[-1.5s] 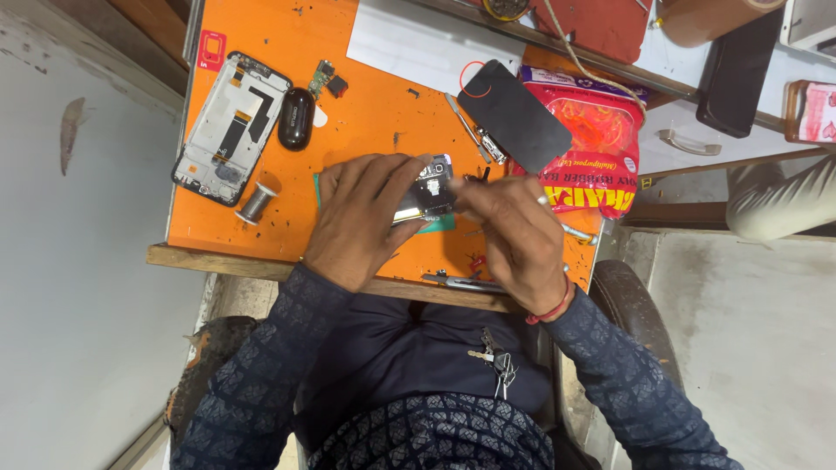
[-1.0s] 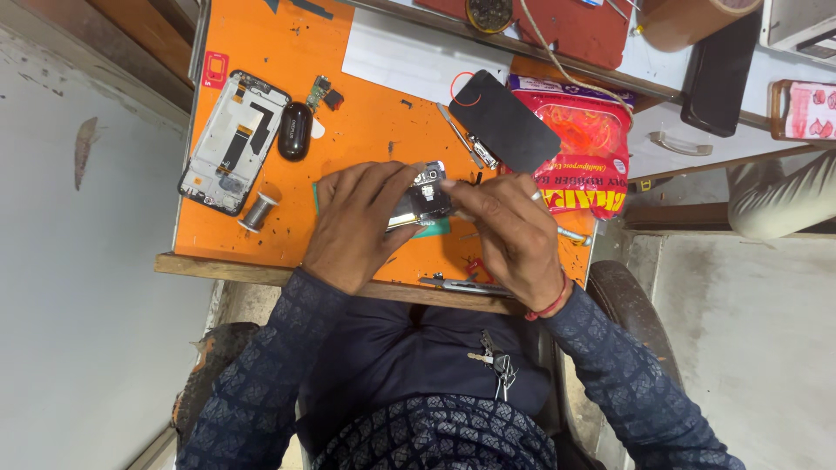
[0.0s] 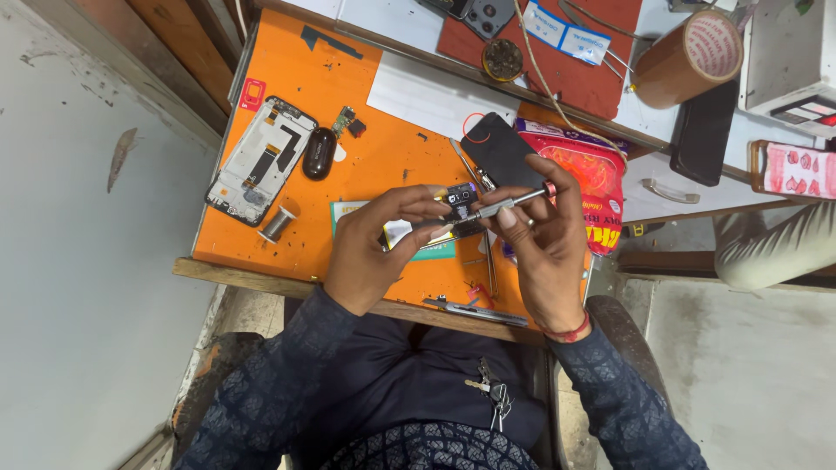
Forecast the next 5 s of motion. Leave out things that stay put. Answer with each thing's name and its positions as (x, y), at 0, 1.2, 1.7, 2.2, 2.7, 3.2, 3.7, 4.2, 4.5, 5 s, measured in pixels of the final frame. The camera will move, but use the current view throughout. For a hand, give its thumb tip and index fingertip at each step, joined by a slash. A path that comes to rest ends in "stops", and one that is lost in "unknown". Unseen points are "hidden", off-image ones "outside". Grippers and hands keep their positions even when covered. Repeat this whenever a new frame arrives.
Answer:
opened smartphone body with battery: (434, 217) (434, 217) (434, 217) (418, 224) (413, 233) stops
silver precision screwdriver with red cap: (499, 206) (511, 208) (507, 211) (446, 214) (403, 205) (401, 205) (381, 207) (372, 205) (371, 206) (404, 200)
left hand: (438, 234)/(431, 192) (437, 219)/(419, 178) (433, 213)/(412, 163) (386, 277)/(390, 179) (393, 273)/(387, 173) (393, 273)/(385, 171) (393, 275)/(383, 168) (397, 275)/(381, 169) (396, 274)/(378, 167) (398, 277)/(375, 162)
right hand: (503, 211)/(531, 160) (506, 216)/(542, 186) (504, 215)/(537, 192) (455, 223)/(469, 178) (414, 209)/(418, 173) (410, 209)/(415, 170) (386, 207)/(385, 188) (372, 204)/(368, 178) (383, 202)/(374, 175) (399, 205)/(422, 151)

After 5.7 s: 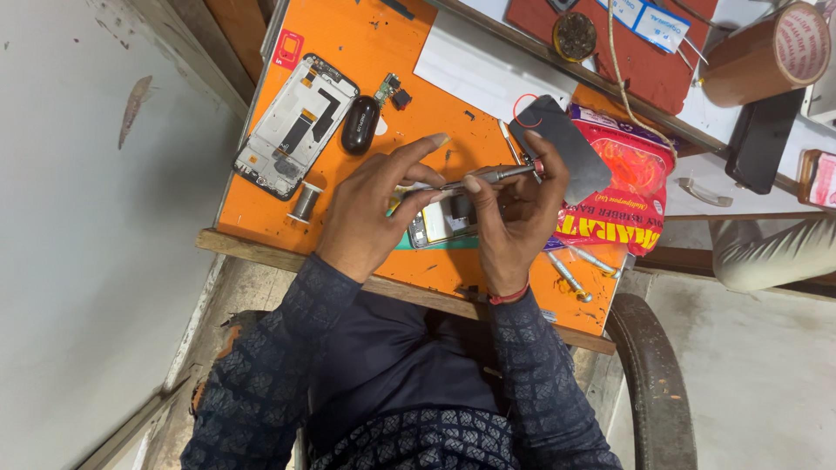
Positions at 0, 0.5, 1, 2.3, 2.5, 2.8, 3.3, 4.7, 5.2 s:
silver precision screwdriver with red cap: (494, 176) (494, 178) (507, 175) (502, 175) (501, 175) (499, 177) (498, 176) (452, 193) (440, 193)
left hand: (439, 197)/(437, 133) (427, 174)/(419, 124) (429, 179)/(410, 134) (433, 182)/(420, 148) (434, 184)/(418, 149) (433, 181)/(416, 149) (433, 182)/(415, 150) (409, 242)/(421, 146) (416, 244)/(420, 145)
right hand: (472, 177)/(531, 137) (475, 179)/(530, 138) (493, 172)/(551, 140) (497, 172)/(537, 159) (496, 172)/(535, 160) (493, 176)/(529, 166) (494, 174)/(529, 162) (458, 194)/(485, 159) (445, 195)/(458, 161)

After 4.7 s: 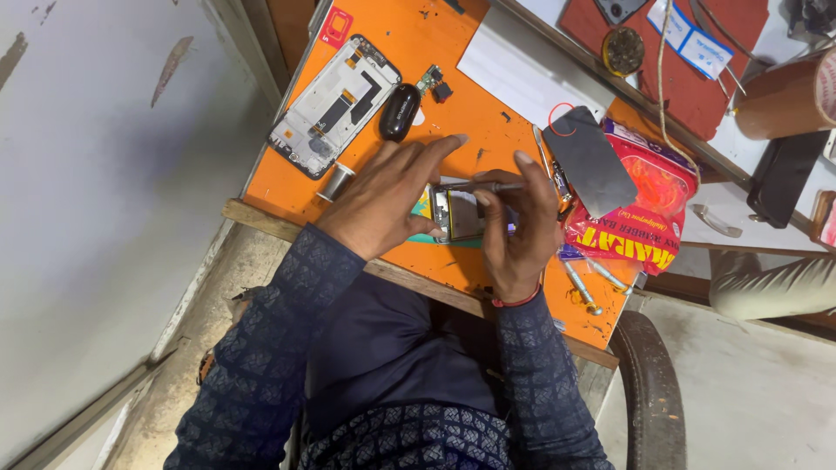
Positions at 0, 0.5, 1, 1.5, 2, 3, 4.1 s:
silver precision screwdriver with red cap: (483, 187) (473, 186) (458, 188) (455, 184) (458, 182) (513, 168) (522, 178)
left hand: (431, 233)/(457, 136) (436, 235)/(454, 136) (435, 234)/(452, 129) (436, 234)/(450, 125) (436, 233)/(451, 122) (447, 188)/(459, 145) (453, 170)/(452, 143)
right hand: (488, 190)/(524, 156) (475, 189)/(498, 155) (470, 189)/(471, 162) (455, 183)/(465, 160) (468, 180)/(471, 155) (498, 174)/(551, 130) (494, 178)/(550, 153)

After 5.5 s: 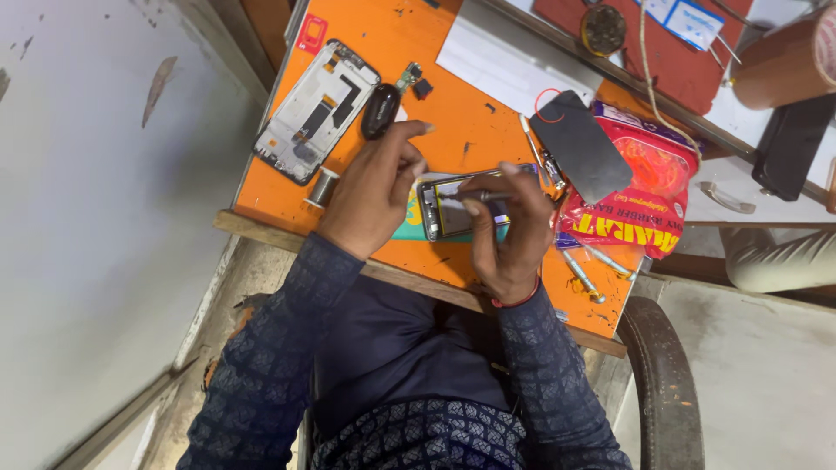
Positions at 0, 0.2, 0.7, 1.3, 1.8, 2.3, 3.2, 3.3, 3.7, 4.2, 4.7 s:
silver precision screwdriver with red cap: (475, 195) (456, 205) (452, 203) (431, 201) (430, 198) (435, 197) (504, 175) (502, 176) (503, 181) (510, 181) (515, 176)
left hand: (415, 168)/(422, 127) (415, 180)/(427, 138) (417, 183)/(427, 141) (420, 185)/(428, 146) (413, 190)/(428, 147) (415, 184)/(425, 147) (442, 186)/(443, 156) (447, 190)/(447, 158) (448, 188)/(445, 161) (422, 155)/(433, 153) (412, 146)/(425, 140)
right hand: (471, 198)/(507, 166) (459, 208)/(474, 177) (453, 208)/(463, 172) (434, 210)/(440, 187) (435, 208)/(434, 180) (438, 205)/(440, 181) (498, 176)/(545, 135) (496, 176)/(542, 135) (488, 185)/(534, 150) (499, 179)/(550, 145) (510, 175)/(558, 143)

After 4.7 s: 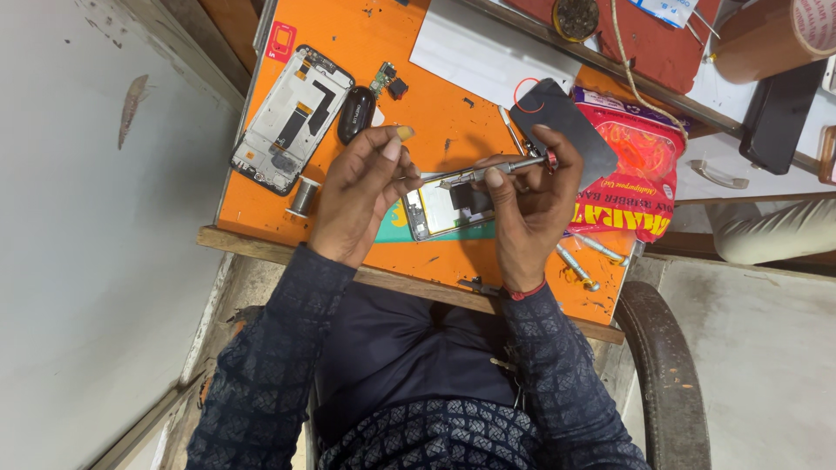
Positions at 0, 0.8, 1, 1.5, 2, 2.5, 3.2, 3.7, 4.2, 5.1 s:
silver precision screwdriver with red cap: (499, 168) (507, 177) (506, 177) (499, 180) (509, 182) (458, 210) (439, 209) (425, 203) (420, 209) (426, 216)
left hand: (393, 145)/(407, 138) (418, 168)/(416, 155) (417, 171)/(415, 155) (422, 176)/(413, 154) (365, 126)/(400, 144) (356, 127)/(396, 145) (359, 126)/(401, 143) (354, 125)/(396, 139) (392, 142)/(390, 135) (376, 144)/(336, 99)
right hand: (494, 168)/(539, 132) (496, 177)/(541, 169) (495, 178)/(539, 172) (489, 180)/(532, 174) (498, 182)/(545, 158) (459, 211)/(476, 179) (455, 219)/(445, 179) (437, 211)/(431, 178) (438, 219)/(423, 191) (427, 217)/(427, 199)

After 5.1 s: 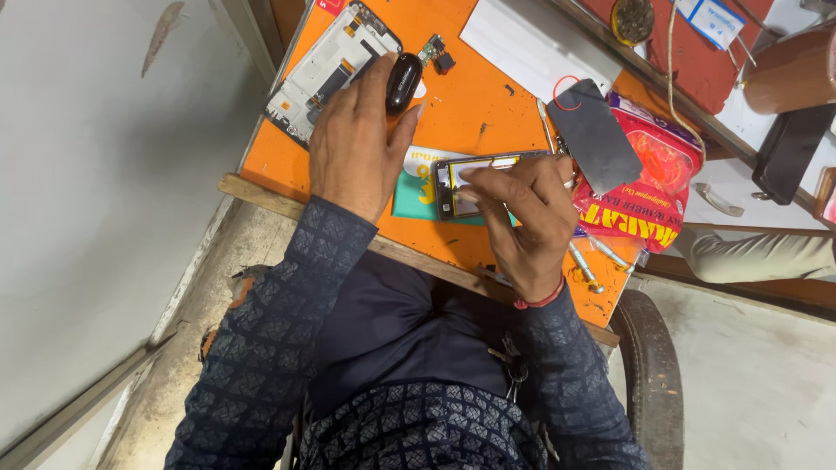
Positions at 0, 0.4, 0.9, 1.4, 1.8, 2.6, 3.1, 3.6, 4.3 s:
silver precision screwdriver with red cap: (464, 187) (459, 179) (468, 176) (473, 181) (473, 177) (602, 192) (739, 138) (725, 174) (706, 334)
beige charging cable: (670, 55) (670, 55) (670, 55) (670, 55) (670, 55) (670, 55) (692, 30) (671, 32) (796, 176)
left hand: (416, 109)/(385, 55) (413, 112)/(386, 57) (416, 93)/(392, 63) (411, 92)/(394, 59) (406, 89)/(387, 57) (402, 91)/(385, 51) (403, 99)/(380, 41) (410, 98)/(386, 69) (408, 121)/(390, 86)
right hand: (463, 189)/(471, 168) (473, 182)/(460, 151) (487, 190)/(484, 148) (475, 188)/(484, 151) (478, 191)/(487, 134) (577, 171)/(573, 173) (725, 130)/(744, 134) (717, 168)/(728, 156) (682, 326)/(693, 326)

